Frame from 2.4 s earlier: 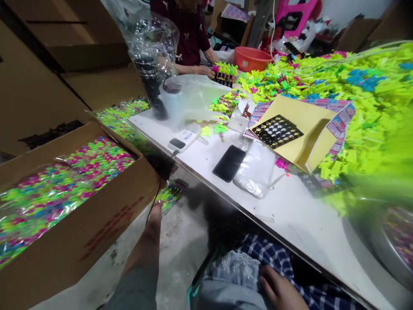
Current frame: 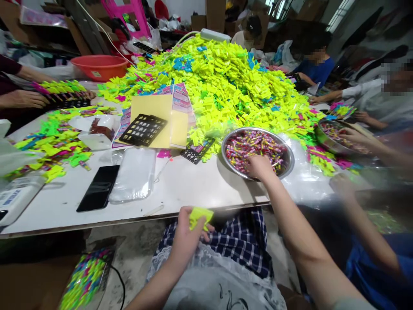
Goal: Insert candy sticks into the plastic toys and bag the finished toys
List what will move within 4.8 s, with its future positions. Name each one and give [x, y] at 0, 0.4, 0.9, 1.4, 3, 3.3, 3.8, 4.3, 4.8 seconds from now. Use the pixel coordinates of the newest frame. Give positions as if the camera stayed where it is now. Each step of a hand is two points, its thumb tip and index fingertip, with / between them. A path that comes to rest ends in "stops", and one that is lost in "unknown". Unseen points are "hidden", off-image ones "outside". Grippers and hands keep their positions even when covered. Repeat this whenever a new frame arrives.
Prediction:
yellow plastic toy: [201, 218] [194, 219] [205, 214] [197, 213] [200, 212] [203, 215] [200, 197] [170, 193] [170, 193]
wrapped candy stick: hidden hidden hidden hidden [207, 224] [217, 236] [200, 222] [187, 211] [178, 203]
left hand: [206, 216]/[199, 213] [201, 220]/[192, 211] [212, 217]/[197, 198] [198, 203]/[204, 197] [190, 209]/[204, 207] [202, 220]/[202, 215] [186, 202]/[188, 194] [168, 221]/[169, 216] [166, 223]/[168, 219]
right hand: [244, 168]/[243, 167] [244, 166]/[249, 167] [214, 220]/[217, 218] [210, 232]/[203, 229] [206, 223]/[198, 235] [211, 222]/[206, 238] [205, 205]/[202, 213] [179, 193]/[188, 183] [203, 164]/[204, 161]

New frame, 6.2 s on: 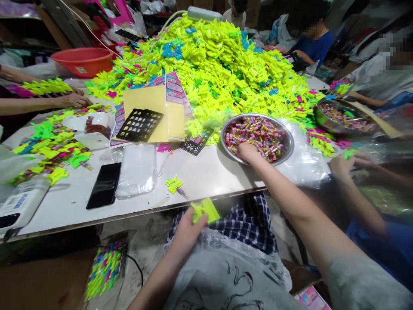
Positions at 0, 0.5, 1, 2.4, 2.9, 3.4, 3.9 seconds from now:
yellow plastic toy: [205, 211] [203, 206] [207, 197] [210, 198] [205, 203] [207, 204] [202, 179]
wrapped candy stick: hidden hidden [267, 142] [223, 202] [220, 204] [217, 209] [209, 185]
left hand: [206, 214]/[205, 209] [211, 207]/[205, 201] [213, 202]/[210, 196] [218, 206]/[215, 206] [212, 210]/[210, 213] [206, 207]/[205, 202] [192, 199]/[192, 192]
right hand: [239, 154]/[240, 151] [266, 158]/[268, 155] [262, 150]/[264, 146] [224, 210]/[217, 204] [220, 209]/[214, 211] [220, 207]/[216, 218] [209, 187]/[207, 187]

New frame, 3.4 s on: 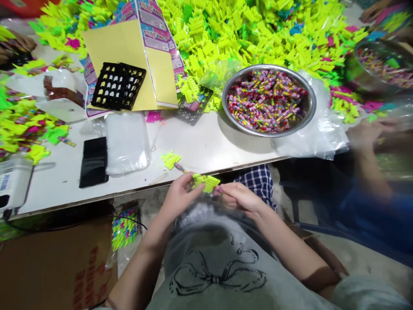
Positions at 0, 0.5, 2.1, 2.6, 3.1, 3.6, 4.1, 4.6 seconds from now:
yellow plastic toy: [206, 183] [200, 154] [180, 146] stops
wrapped candy stick: [217, 190] [210, 162] [174, 159] stops
left hand: [204, 185]/[203, 179] [188, 176]/[188, 168] unknown
right hand: [221, 185]/[216, 196] [208, 162]/[205, 162] [222, 89]/[223, 89] [236, 96]/[231, 100] [285, 109]/[282, 102] [358, 94]/[387, 69] [258, 116]/[254, 116] [233, 116]/[237, 125]

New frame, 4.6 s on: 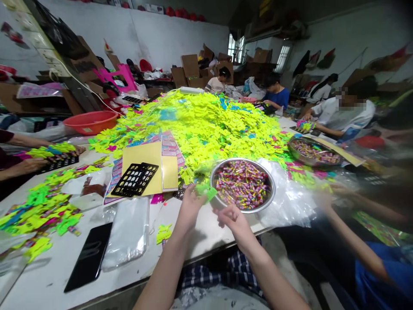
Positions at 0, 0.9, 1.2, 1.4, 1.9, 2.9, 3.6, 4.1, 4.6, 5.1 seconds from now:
green plastic toy: [206, 189] [221, 197] [223, 198] [225, 202] [228, 209] [248, 272] [219, 243] [209, 240] [208, 238] [203, 238]
wrapped candy stick: [216, 212] hidden hidden hidden hidden hidden [234, 257] [221, 252] [219, 249] [210, 249]
left hand: [206, 194]/[200, 186] [221, 200]/[222, 192] [224, 203]/[225, 197] [227, 206]/[229, 206] [230, 215]/[231, 213] [256, 289]/[247, 268] [226, 255]/[225, 243] [214, 250]/[214, 241] [213, 248]/[212, 239] [207, 247]/[207, 240]
right hand: [219, 213]/[223, 215] [228, 209]/[220, 208] [232, 213]/[224, 207] [233, 216]/[226, 211] [235, 223]/[228, 217] [257, 299]/[251, 302] [228, 257]/[224, 250] [218, 254]/[218, 229] [216, 252]/[214, 233] [212, 251]/[217, 225]

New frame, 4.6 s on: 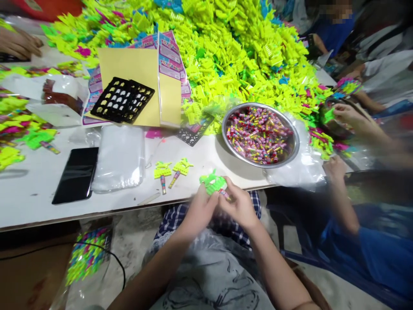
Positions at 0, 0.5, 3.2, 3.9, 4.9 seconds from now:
green plastic toy: [213, 183] [205, 181] [172, 162] stops
wrapped candy stick: [225, 195] [213, 192] hidden [179, 174] [179, 174]
left hand: [218, 193]/[217, 184] [211, 190]/[210, 184] [207, 182]/[208, 167] [210, 182]/[203, 168] [211, 181]/[213, 183]
right hand: [221, 197]/[220, 178] [216, 195]/[224, 172] [212, 178]/[212, 179] [205, 210]/[206, 202] [223, 199]/[223, 204]

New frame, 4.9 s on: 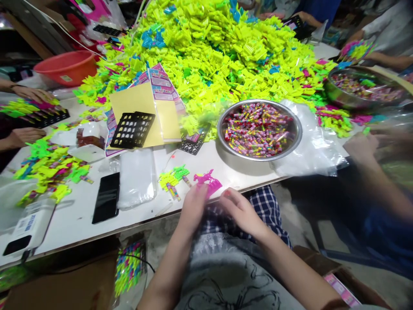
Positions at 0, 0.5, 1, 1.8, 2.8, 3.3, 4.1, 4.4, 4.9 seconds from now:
pink plastic toy: [208, 183] [209, 182] [213, 183] [209, 186] [162, 176] stops
wrapped candy stick: hidden hidden hidden [225, 198] [169, 189] [168, 185] stops
yellow plastic toy: hidden hidden hidden hidden hidden hidden [190, 132] [202, 178] [218, 190]
wrapped candy stick: hidden hidden hidden hidden hidden hidden hidden [234, 209] [234, 199]
left hand: [207, 183]/[212, 185] [209, 184]/[213, 184] [215, 185]/[219, 186] [211, 188]/[215, 186] [168, 174]/[165, 186] [155, 160]/[154, 165] [194, 137]/[190, 127] [193, 175]/[205, 167] [223, 190]/[219, 179]
right hand: [222, 198]/[223, 204] [219, 197]/[216, 199] [223, 196]/[215, 193] [218, 199]/[216, 180] [225, 133]/[222, 133] [221, 132]/[221, 133] unknown

